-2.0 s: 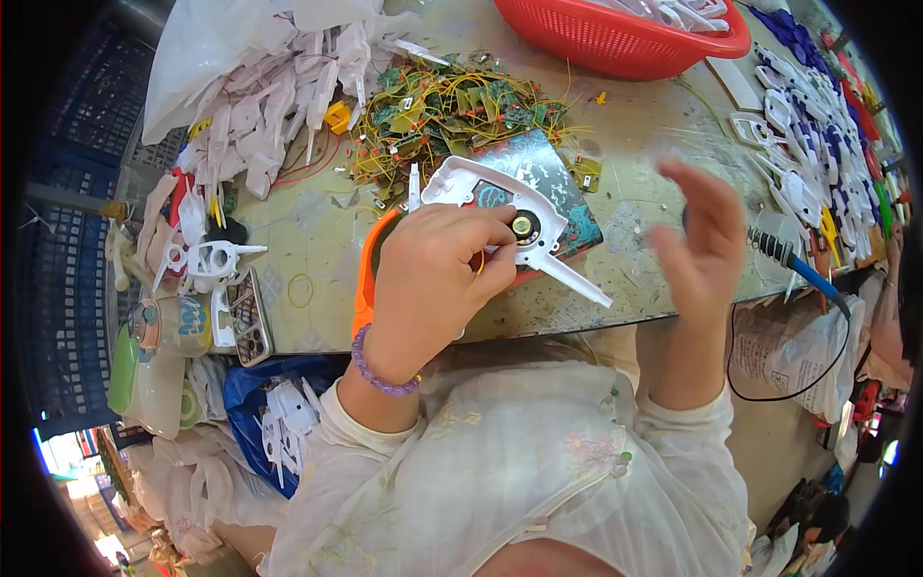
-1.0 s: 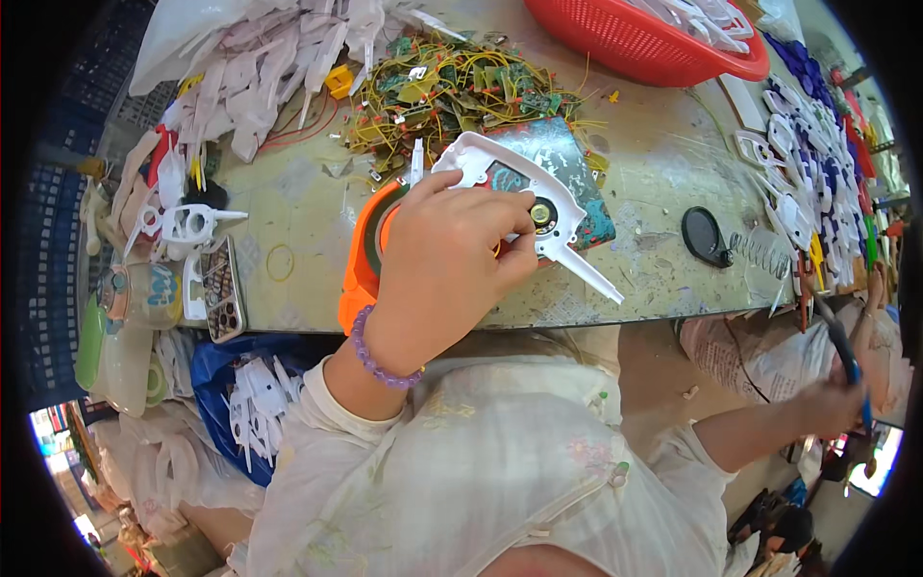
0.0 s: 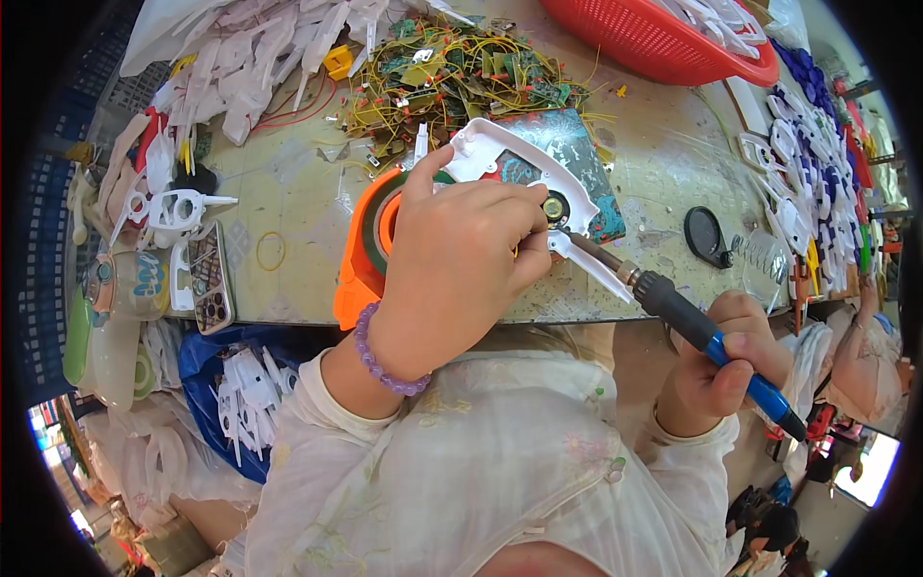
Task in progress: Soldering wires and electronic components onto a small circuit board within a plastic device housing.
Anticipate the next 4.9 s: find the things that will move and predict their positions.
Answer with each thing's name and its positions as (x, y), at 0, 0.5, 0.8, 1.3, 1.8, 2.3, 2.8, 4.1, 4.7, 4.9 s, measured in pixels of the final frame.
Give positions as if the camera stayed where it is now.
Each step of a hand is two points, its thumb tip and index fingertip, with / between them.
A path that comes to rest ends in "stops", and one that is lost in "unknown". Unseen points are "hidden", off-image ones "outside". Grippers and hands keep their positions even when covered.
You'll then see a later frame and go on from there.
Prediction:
blue and black soldering iron: (684, 317) (689, 311) (698, 284) (710, 286) (715, 279) (715, 284) (714, 306) (703, 315) (720, 325) (717, 323)
left hand: (536, 230)/(530, 227) (537, 232)/(533, 226) (537, 232)/(533, 226) (531, 237)/(529, 224) (487, 233)/(468, 217) (512, 212)/(502, 206) (535, 235)/(534, 232) (529, 236)/(532, 233) stops
right hand: (729, 388)/(737, 337) (747, 361)/(738, 324) (763, 307)/(753, 295) (760, 345)/(747, 315) (758, 327)/(744, 298) (752, 330)/(741, 297) (757, 358)/(748, 323) (721, 383)/(728, 344) (750, 401)/(749, 362) (738, 389)/(738, 347)

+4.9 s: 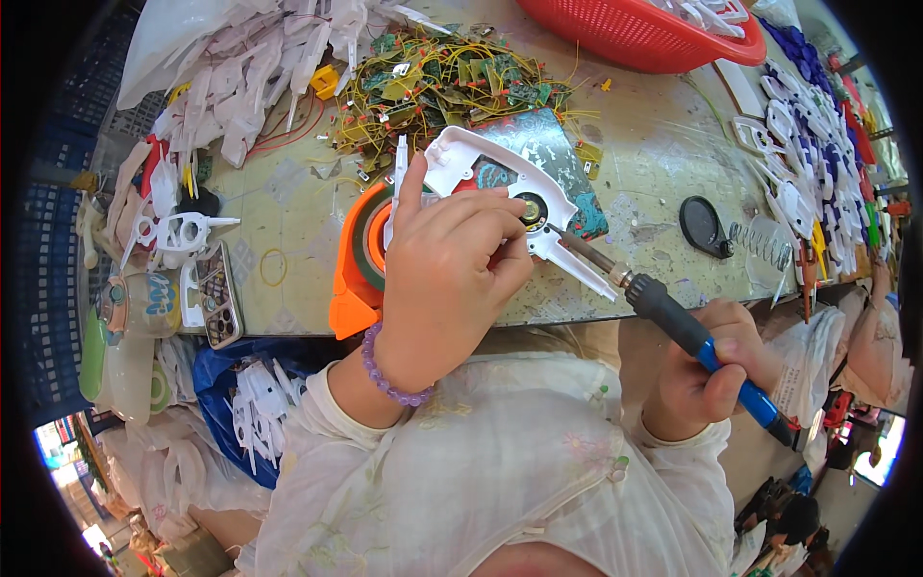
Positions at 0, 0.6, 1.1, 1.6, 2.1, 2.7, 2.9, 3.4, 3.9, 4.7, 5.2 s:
blue and black soldering iron: (675, 320) (654, 325) (678, 330) (851, 360) (782, 269) stops
white plastic front shell with speaker: (516, 190) (520, 189) (519, 190) (514, 193) (515, 199) (470, 206) (417, 234) (426, 258) (194, 397) hidden hidden
white plastic back shell with wires: (392, 224) (392, 224) (392, 224) (392, 224) (392, 224) (430, 244) (444, 268) (418, 244) (191, 379) hidden hidden
blue bag of plastic shells: (252, 407) (252, 407) (252, 407) (252, 407) (252, 407) (252, 407) (252, 407) (252, 407) (252, 407) (254, 412) (220, 443)
left hand: (509, 234)/(510, 232) (512, 232)/(513, 229) (511, 230)/(511, 230) (515, 253)/(527, 231) (325, 313)/(315, 296) (423, 309)/(468, 304) (439, 293)/(483, 284) (463, 316)/(476, 298) (230, 396)/(238, 384) (216, 390)/(204, 403) (168, 404)/(164, 405)
right hand: (729, 386)/(730, 340) (705, 384)/(713, 339) (733, 398)/(732, 355) (860, 386)/(854, 378) (759, 279)/(769, 276) (553, 273)/(569, 249) (515, 319)/(502, 301) (485, 370)/(468, 355) (464, 408)/(436, 393) (335, 380)/(347, 359) (306, 366)/(326, 379)

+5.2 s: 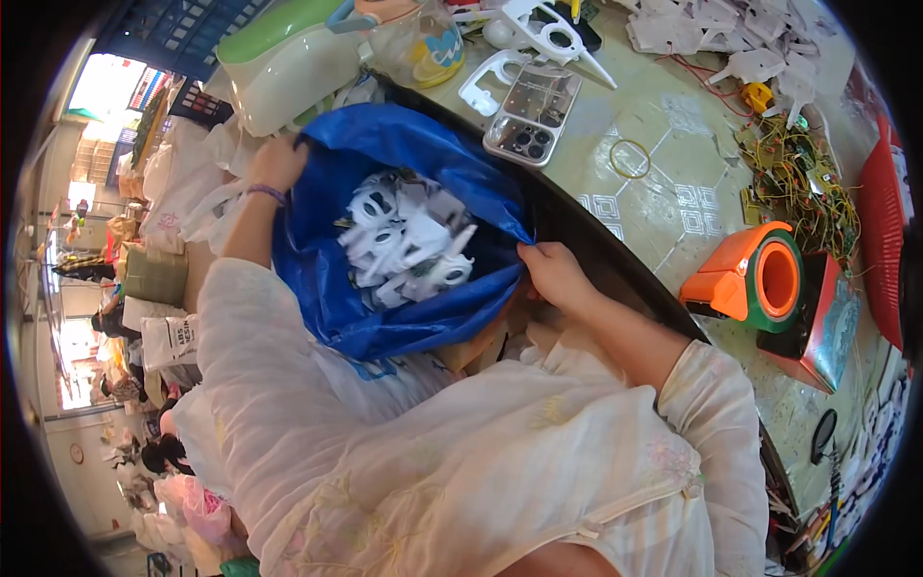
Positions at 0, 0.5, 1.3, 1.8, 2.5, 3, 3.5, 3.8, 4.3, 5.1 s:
blue bag of plastic shells: (399, 235) (627, 255) stops
white plastic back shell with wires: hidden hidden (696, 54) (791, 334) (774, 297) stops
green circuit board with yellow wires: hidden hidden hidden hidden hidden (873, 225) (873, 265) (870, 299) (859, 309) (889, 330)
left hand: (308, 138)/(298, 135) (545, 176)/(551, 161) (674, 56)/(665, 35) (784, 322)/(761, 318) (768, 278)/(777, 261) (788, 253)/(801, 204) (857, 240)/(861, 214) (866, 291)/(867, 256) (832, 309)/(834, 283) (808, 251)/(809, 234)
right hand: (518, 245)/(517, 272) (544, 302)/(555, 292) (738, 421)/(744, 398) (812, 383)/(838, 327) (844, 334)/(862, 309) (872, 241)/(867, 244) (878, 283)/(864, 280) (868, 310)/(856, 304) (872, 331)/(858, 323) (888, 334)/(887, 333)

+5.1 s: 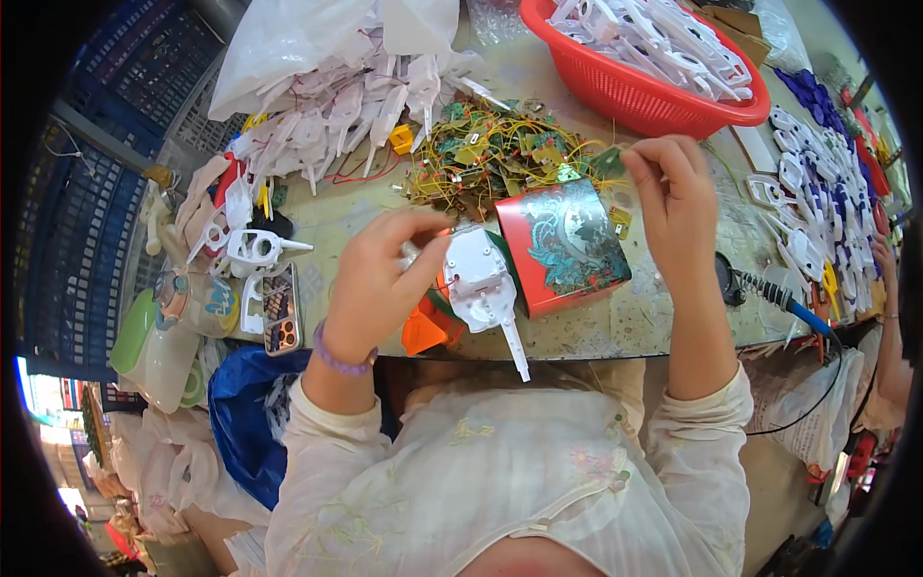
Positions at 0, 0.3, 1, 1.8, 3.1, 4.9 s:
blue and black soldering iron: (785, 299) (785, 299) (785, 299) (785, 299) (785, 299) (767, 371)
white plastic back shell with wires: (482, 284) (482, 284) (439, 366) (462, 339) (480, 288) (482, 310)
green circuit board with yellow wires: (610, 163) (588, 184) (533, 239) (533, 239) (533, 239) (550, 247)
left hand: (438, 245)/(437, 229) (432, 309)/(419, 307) (421, 273)/(438, 282) (466, 253)/(474, 267) (514, 284)/(517, 275) (519, 279)/(520, 272)
right hand: (621, 163)/(623, 162) (551, 209)/(550, 205) (518, 363)/(493, 344) (497, 344)/(491, 324) (543, 307)/(547, 295) (802, 409)/(798, 405)

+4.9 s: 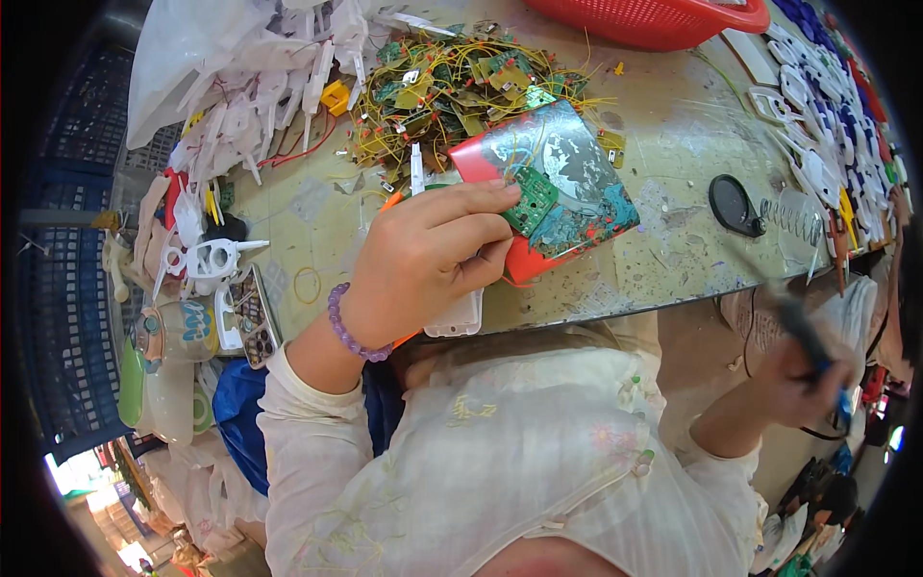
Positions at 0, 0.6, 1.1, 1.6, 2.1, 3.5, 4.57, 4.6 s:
blue and black soldering iron: (800, 329) (654, 322) (638, 323) (629, 343) (676, 246) (564, 151) (661, 294) (662, 293)
right hand: (835, 375)/(831, 369) (693, 361)/(691, 332) (668, 372)/(677, 343) (640, 398)/(655, 373) (663, 320)/(692, 280) (540, 214)/(541, 184) (703, 327)/(703, 305) (702, 326)/(702, 305)

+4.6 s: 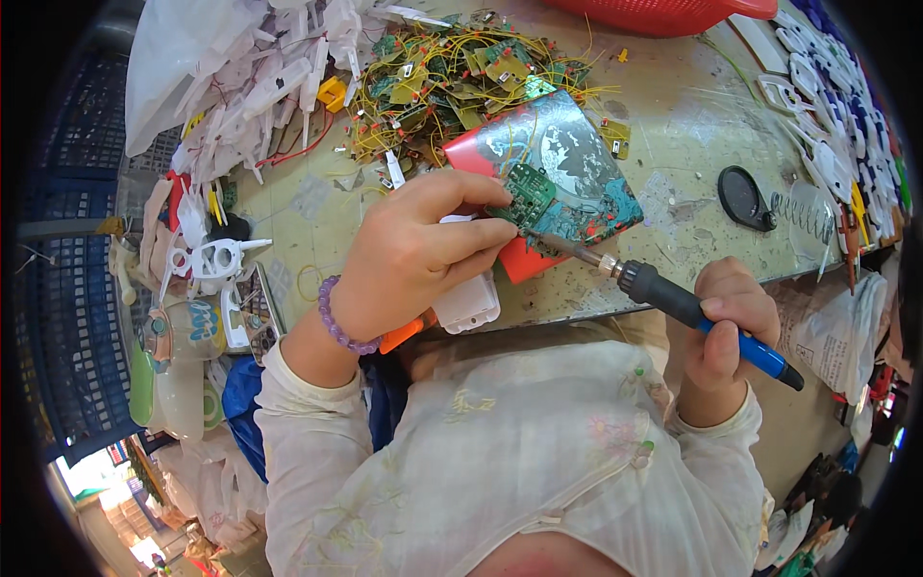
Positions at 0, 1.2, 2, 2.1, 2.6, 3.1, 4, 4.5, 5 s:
blue and black soldering iron: (668, 297) (668, 303) (713, 299) (752, 281) (883, 296) (839, 233) (838, 257) stops
white plastic back shell with wires: (461, 291) (461, 291) (461, 291) (461, 291) (461, 291) (461, 291) (444, 283) (444, 282) (425, 268)
green circuit board with yellow wires: (526, 193) (525, 195) (528, 197) (526, 196) (515, 198) (533, 196) (421, 208) (432, 236) (457, 253)
white plastic front shell with speaker: hidden hidden hidden hidden hidden hidden outside (566, 175) (490, 160)
left hand: (483, 245)/(504, 229) (491, 245)/(508, 228) (497, 246)/(514, 230) (499, 244)/(513, 228) (488, 243)/(499, 229) (535, 241)/(509, 210) (443, 243)/(411, 179) (460, 275)/(425, 208) (478, 292)/(456, 228)
right hand: (709, 331)/(710, 308) (701, 341)/(708, 313) (757, 350)/(757, 316) (783, 344)/(796, 316) unknown

